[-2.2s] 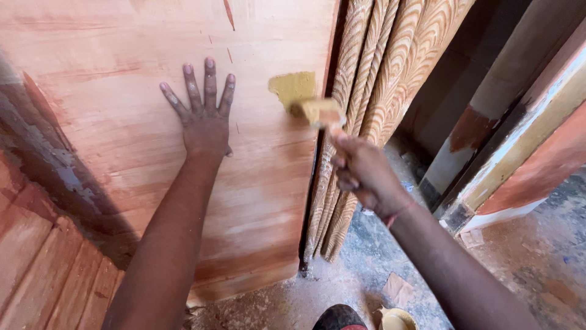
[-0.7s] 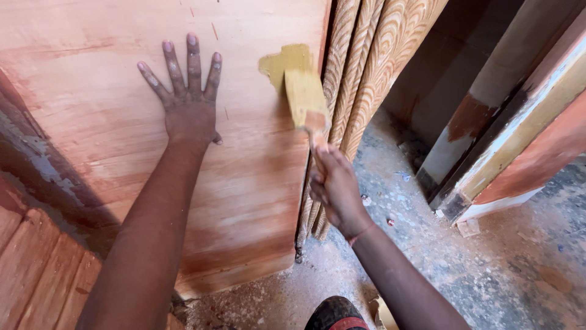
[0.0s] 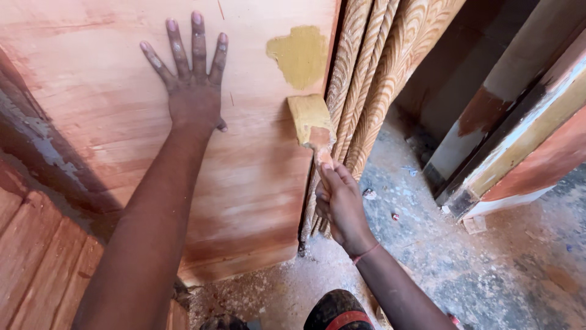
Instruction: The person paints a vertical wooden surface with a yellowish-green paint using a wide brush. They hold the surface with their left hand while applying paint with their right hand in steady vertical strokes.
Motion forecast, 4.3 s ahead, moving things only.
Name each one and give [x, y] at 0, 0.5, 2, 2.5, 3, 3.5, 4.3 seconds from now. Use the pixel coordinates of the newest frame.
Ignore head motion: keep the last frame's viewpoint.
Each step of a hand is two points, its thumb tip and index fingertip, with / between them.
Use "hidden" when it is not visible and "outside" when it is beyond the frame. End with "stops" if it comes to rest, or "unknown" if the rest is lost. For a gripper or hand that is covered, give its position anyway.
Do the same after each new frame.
wide paintbrush with wooden handle: [318, 136] [315, 124] [316, 150] [331, 79] [324, 87] [311, 110] [316, 103]
left hand: [227, 125]/[225, 32] [224, 124]/[225, 32] [227, 125]/[227, 32] [228, 124]/[228, 33] [227, 127]/[225, 37] [299, 132]/[303, 144] [311, 118]/[310, 132]
right hand: [324, 162]/[320, 169] [320, 154]/[313, 159] [328, 176]/[324, 181] [347, 108]/[346, 118] [334, 126]/[329, 128] [313, 140]/[317, 145] [326, 138]/[318, 115]

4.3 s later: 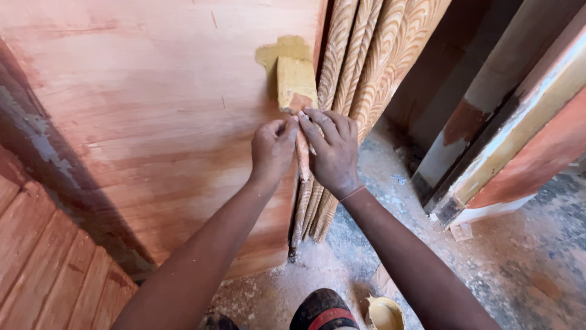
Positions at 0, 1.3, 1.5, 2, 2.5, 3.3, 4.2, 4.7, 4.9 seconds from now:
wide paintbrush with wooden handle: [299, 103] [299, 121] [298, 104] [304, 78] [298, 124] [299, 101] [310, 94] [309, 96] [306, 101]
left hand: [295, 117]/[295, 131] [198, 97]/[221, 41] [192, 86]/[221, 42] [191, 86]/[221, 43] [190, 86]/[219, 42] [194, 94]/[218, 52] [207, 110]/[215, 68] [216, 143]/[222, 102] [229, 167]/[232, 131]
right hand: [308, 134]/[300, 113] [314, 148]/[300, 126] [306, 108]/[299, 100] [304, 101]/[299, 80] [310, 144]/[299, 128] [304, 134]/[299, 109] [320, 131]/[310, 103] [313, 138]/[307, 112] [310, 140]/[303, 114]

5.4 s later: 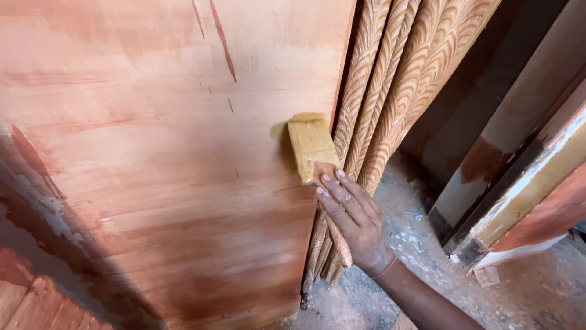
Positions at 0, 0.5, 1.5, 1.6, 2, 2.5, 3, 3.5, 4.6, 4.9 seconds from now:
wide paintbrush with wooden handle: [321, 172] [326, 205] [317, 173] [315, 180] [319, 174] [329, 172] [329, 174] [321, 192] [308, 197] [305, 154]
left hand: [276, 319]/[276, 292] [278, 321]/[276, 302] [262, 233]/[253, 226] [249, 199]/[241, 179] [259, 161]/[238, 116] [259, 160]/[238, 115] [261, 162]/[240, 115] [263, 163]/[239, 114] [254, 192]/[237, 118] [245, 198]/[238, 120]
right hand: [327, 209]/[319, 188] [335, 248]/[329, 229] [321, 216]/[309, 193] [324, 220]/[309, 197] [325, 216]/[314, 195] [331, 211]/[323, 194] [334, 211]/[324, 192] [325, 210]/[318, 199] [315, 217]/[305, 205] [312, 185]/[307, 167]

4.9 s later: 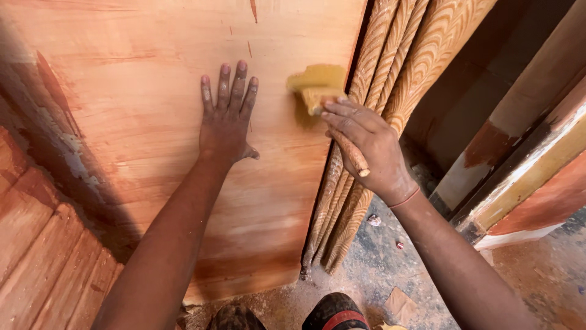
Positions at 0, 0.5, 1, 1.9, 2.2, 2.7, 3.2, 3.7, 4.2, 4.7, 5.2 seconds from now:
wide paintbrush with wooden handle: [324, 105] [319, 139] [321, 99] [315, 105] [317, 108] [309, 145] [314, 117] [314, 116] [309, 134] [313, 103] [303, 157]
left hand: [258, 157]/[254, 76] [258, 158]/[254, 77] [257, 158]/[253, 79] [246, 160]/[255, 85] [247, 162]/[255, 86] [245, 162]/[254, 85] [238, 147]/[254, 89] [244, 161]/[255, 91] stops
right hand: [329, 136]/[325, 118] [324, 172]/[316, 155] [328, 133]/[324, 115] [316, 135]/[309, 115] [315, 145]/[312, 124] [315, 177]/[304, 159] [317, 158]/[310, 138] [320, 147]/[311, 132] [312, 166]/[303, 148] [315, 133]/[309, 117] [305, 182]/[298, 170]

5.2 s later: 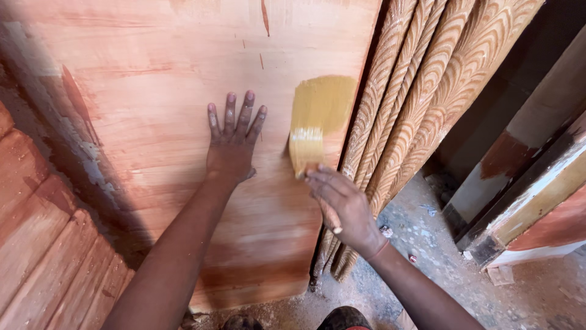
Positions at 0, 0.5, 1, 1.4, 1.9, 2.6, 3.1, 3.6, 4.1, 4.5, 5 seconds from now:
wide paintbrush with wooden handle: [310, 169] [327, 97] [314, 178] [368, 163] [333, 164] [356, 159] [342, 155] [345, 116] [316, 173] [334, 107] [316, 187]
left hand: [255, 173]/[265, 107] [254, 171]/[266, 108] [258, 174]/[266, 109] [256, 175]/[263, 108] [254, 177]/[263, 109] [254, 178]/[263, 110] [254, 177]/[264, 109] [254, 177]/[264, 110] [254, 177]/[263, 112] [254, 178]/[265, 112] [285, 185]/[266, 186]
right hand: [312, 193]/[305, 181] [331, 128]/[326, 113] [317, 205]/[313, 194] [368, 180]/[374, 169] [334, 178]/[334, 171] [358, 169]/[363, 162] [342, 179]/[336, 173] [344, 146]/[341, 137] [324, 208]/[314, 195] [336, 143]/[332, 133] [315, 212]/[311, 204]

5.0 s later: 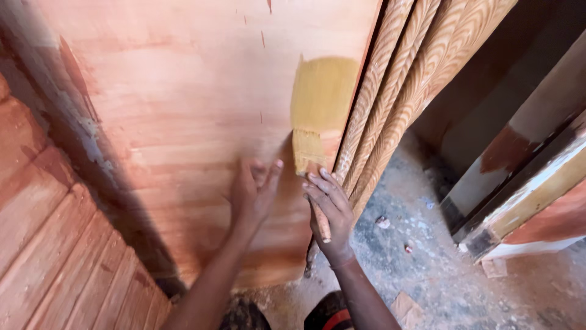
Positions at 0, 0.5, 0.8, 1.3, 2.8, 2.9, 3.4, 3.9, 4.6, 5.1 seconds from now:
wide paintbrush with wooden handle: [311, 168] [307, 174] [310, 174] [332, 185] [290, 197] [310, 193] [297, 195] [334, 195] [331, 195] [324, 194]
left hand: [280, 165]/[261, 167] [319, 225]/[308, 219] [314, 227]/[307, 219] [312, 246]/[309, 234] [252, 184]/[230, 164] [247, 166]/[228, 140] [260, 184]/[248, 131] [257, 189]/[248, 133] [251, 189]/[243, 134] [251, 190]/[242, 134]
right hand: [309, 193]/[305, 185] [305, 205]/[303, 190] [329, 200]/[329, 197] [327, 210]/[318, 216] [304, 220]/[292, 219] [318, 216]/[304, 212] [303, 220]/[293, 215] [330, 218]/[323, 211] [328, 220]/[323, 216] [320, 218]/[315, 209]

